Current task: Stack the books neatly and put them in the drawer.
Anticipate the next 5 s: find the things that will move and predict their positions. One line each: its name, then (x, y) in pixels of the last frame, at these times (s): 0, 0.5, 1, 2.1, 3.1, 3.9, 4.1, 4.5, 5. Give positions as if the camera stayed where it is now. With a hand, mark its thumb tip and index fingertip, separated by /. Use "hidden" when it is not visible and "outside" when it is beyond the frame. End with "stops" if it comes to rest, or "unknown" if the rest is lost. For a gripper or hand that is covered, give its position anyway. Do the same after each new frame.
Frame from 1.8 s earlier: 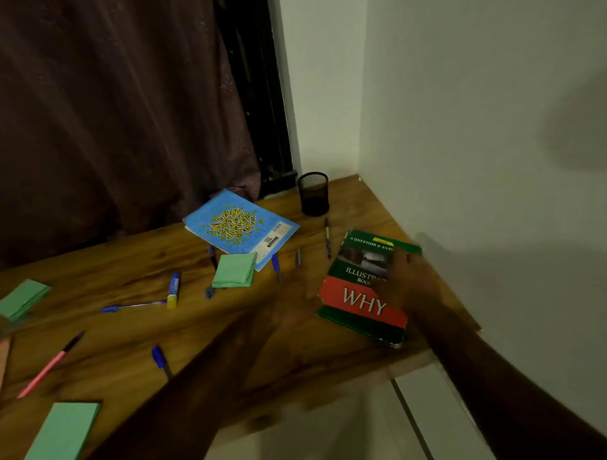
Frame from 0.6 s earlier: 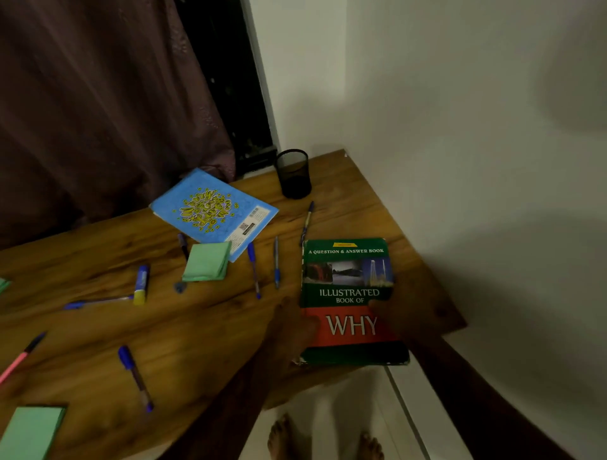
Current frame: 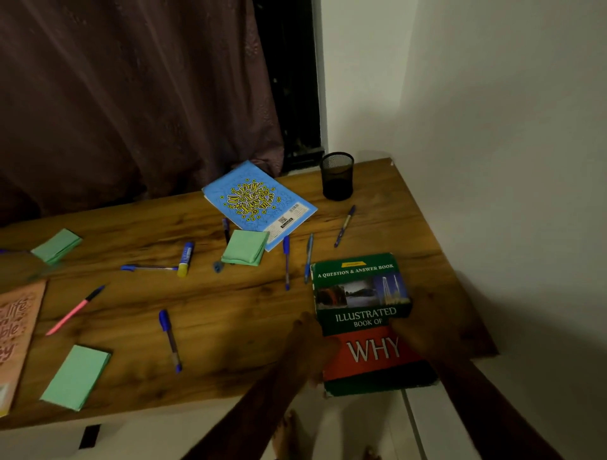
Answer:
green and red WHY book: (367, 322) (375, 344) stops
blue notebook: (258, 203) (258, 203) (248, 198) (249, 201) (318, 270) (376, 315) (370, 316) (355, 313) (355, 313)
left hand: (347, 335)/(323, 319) (295, 268)/(290, 268) (264, 227)/(258, 224) (255, 218)/(244, 220) (288, 275)/(271, 249) (335, 314)/(327, 305) (301, 307)/(293, 291) (209, 320)/(197, 307) (70, 351)/(65, 343)
right hand: (389, 321)/(401, 299) (326, 251)/(336, 228) (285, 212)/(295, 195) (281, 190)/(278, 186) (358, 282)/(352, 283) (411, 335)/(416, 312) (362, 318)/(365, 287) (249, 318)/(244, 289) (113, 349)/(106, 334)

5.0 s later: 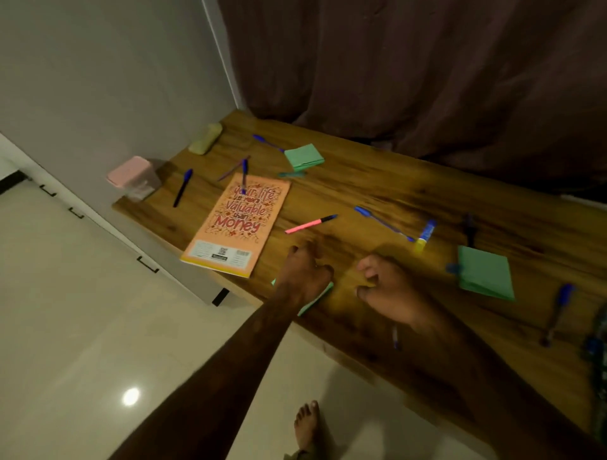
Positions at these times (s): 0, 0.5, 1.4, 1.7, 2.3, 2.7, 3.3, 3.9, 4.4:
orange notebook with car cover: (239, 222) (257, 225) (265, 220) (264, 207) (278, 197) (327, 205) (450, 296) outside (598, 422)
left hand: (329, 269)/(320, 257) (223, 248)/(209, 233) (219, 263)/(210, 236) (228, 245)/(214, 211) (226, 215)/(227, 211) (284, 238)/(289, 221) (461, 307)/(463, 298) outside outside
right hand: (360, 291)/(356, 272) (252, 259)/(259, 244) (242, 239)/(249, 235) (235, 212)/(238, 208) (272, 203)/(291, 196) (332, 215)/(337, 200) (535, 317)/(538, 301) outside outside

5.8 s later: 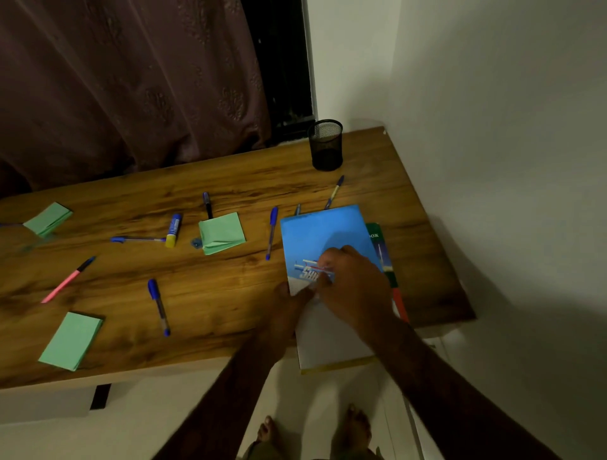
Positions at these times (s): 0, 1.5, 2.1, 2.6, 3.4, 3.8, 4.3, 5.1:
green and red WHY book: (387, 268) (407, 249) (366, 240) (326, 274) (330, 279) stops
blue notebook: (332, 285) (330, 276) (320, 327) (337, 349) stops
wooden desk drawer: hidden hidden hidden hidden hidden (254, 374) (254, 374) (284, 365)
left hand: (313, 280)/(308, 277) (307, 288)/(298, 278) (297, 264)/(312, 280) (289, 273)/(294, 274) (275, 295)/(281, 292) (282, 366)/(293, 375) (269, 375)/(273, 374) (265, 362)/(269, 359)
right hand: (318, 270)/(319, 262) (420, 237)/(421, 243) (404, 227)/(399, 236) (362, 267)/(358, 274) (389, 277)/(384, 281) (420, 357)/(417, 363) (388, 347)/(370, 351) (399, 333)/(372, 330)

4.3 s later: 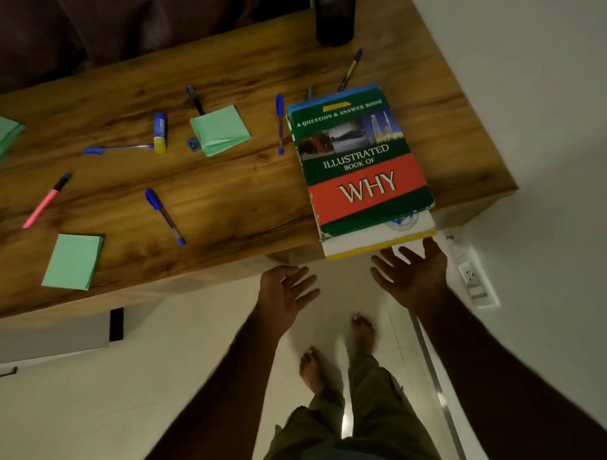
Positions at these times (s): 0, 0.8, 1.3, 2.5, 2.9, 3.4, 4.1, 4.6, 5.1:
green and red WHY book: (358, 163) (358, 163) (358, 163) (358, 163) (358, 163) (358, 163) (359, 166) (355, 163) (365, 179)
blue notebook: (375, 237) (375, 237) (375, 237) (375, 237) (375, 237) (375, 237) (378, 237) (368, 232) (376, 261)
orange notebook with car cover: (380, 247) (380, 247) (380, 247) (380, 247) (380, 247) (380, 247) (382, 247) (371, 242) (378, 274)
wooden desk drawer: (303, 256) (322, 253) (328, 264) (336, 355) (308, 347) stops
left hand: (298, 273)/(302, 272) (290, 263)/(294, 260) (297, 283)/(297, 277) (329, 430)/(327, 420) (340, 446)/(345, 443) outside/(415, 455) (314, 229)/(325, 222) (334, 195)/(320, 196) (331, 228)/(331, 218)
right hand: (419, 233)/(395, 243) (426, 222)/(396, 223) (434, 239)/(403, 239) (495, 387)/(451, 379) (471, 398)/(439, 394) (452, 411)/(434, 411) (420, 195)/(417, 188) (397, 190)/(408, 172) (409, 232)/(406, 210)

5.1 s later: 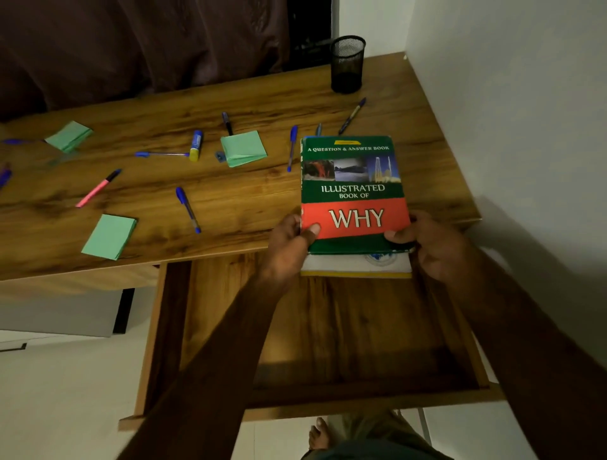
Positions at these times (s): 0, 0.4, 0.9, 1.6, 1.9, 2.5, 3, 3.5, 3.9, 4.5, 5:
green and red WHY book: (353, 195) (376, 253) (394, 308) (374, 277) (368, 273) (370, 288) (375, 279) (376, 250) stops
blue notebook: (355, 263) (370, 364) (404, 444) (388, 375) (381, 346) (375, 345) (363, 350) (379, 369) stops
orange notebook with car cover: (356, 274) (369, 378) outside (391, 388) (382, 357) (378, 355) (364, 360) (391, 386) stops
wooden desk drawer: (318, 337) (318, 337) (318, 337) (318, 337) (318, 337) (318, 337) (318, 337) (318, 337) (305, 334) (307, 306) (310, 281)
left hand: (318, 227)/(319, 220) (325, 321)/(324, 307) (351, 414)/(351, 386) (359, 355)/(346, 325) (346, 314)/(343, 302) (354, 317)/(351, 298) (348, 329)/(351, 327) (300, 450)/(306, 414) (285, 406)/(295, 385) (283, 341)/(294, 325) (281, 290)/(286, 283)
right hand: (382, 239)/(381, 221) (415, 354)/(410, 298) (463, 449)/(435, 391) (424, 351)/(420, 328) (408, 313)/(409, 301) (391, 308)/(412, 294) (383, 337)/(393, 301) (334, 438)/(331, 410) (342, 398)/(334, 387) (338, 339)/(329, 337) (337, 299)/(326, 295)

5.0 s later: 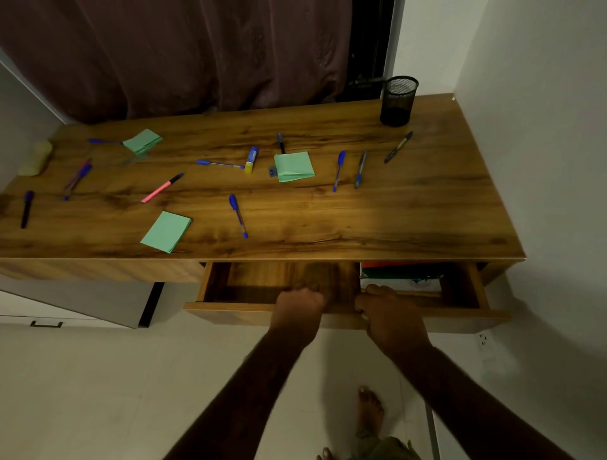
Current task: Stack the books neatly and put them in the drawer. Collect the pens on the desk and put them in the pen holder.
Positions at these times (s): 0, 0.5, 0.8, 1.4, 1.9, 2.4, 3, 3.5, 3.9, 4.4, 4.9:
wooden desk drawer: (343, 299) (346, 279) (342, 276) (339, 273) (329, 273) (329, 273) hidden hidden hidden hidden hidden
blue capped ballpoint pen: (238, 215) (238, 215) (238, 215) (238, 215) (238, 215) (238, 215) (241, 216) (282, 175) (308, 168) (317, 170) (315, 166)
blue capped ballpoint pen: (339, 171) (339, 171) (339, 171) (339, 171) (339, 171) (339, 171) (339, 171) (339, 160) (333, 161) (323, 174) (321, 173)
teal-blue grip pen: (360, 170) (360, 170) (360, 170) (360, 170) (360, 170) (360, 170) (360, 170) (360, 170) (360, 170) (361, 177) (350, 178)
left hand: (318, 302)/(323, 296) (316, 277)/(320, 249) (317, 266)/(326, 237) (315, 273)/(322, 254) (328, 261)/(322, 234) (260, 216)/(245, 205) (242, 203)/(236, 205) (290, 165)/(290, 164) (315, 159)/(315, 157) (324, 155)/(328, 156) (327, 148)/(328, 155)
right hand: (371, 319)/(360, 314) (372, 284)/(363, 272) (375, 295)/(358, 269) (364, 292)/(350, 263) (344, 252)/(335, 235) (294, 227)/(290, 219) (283, 202)/(279, 192) (331, 173)/(338, 161) (331, 168)/(340, 151) (356, 158)/(353, 155) (347, 161)/(351, 157)

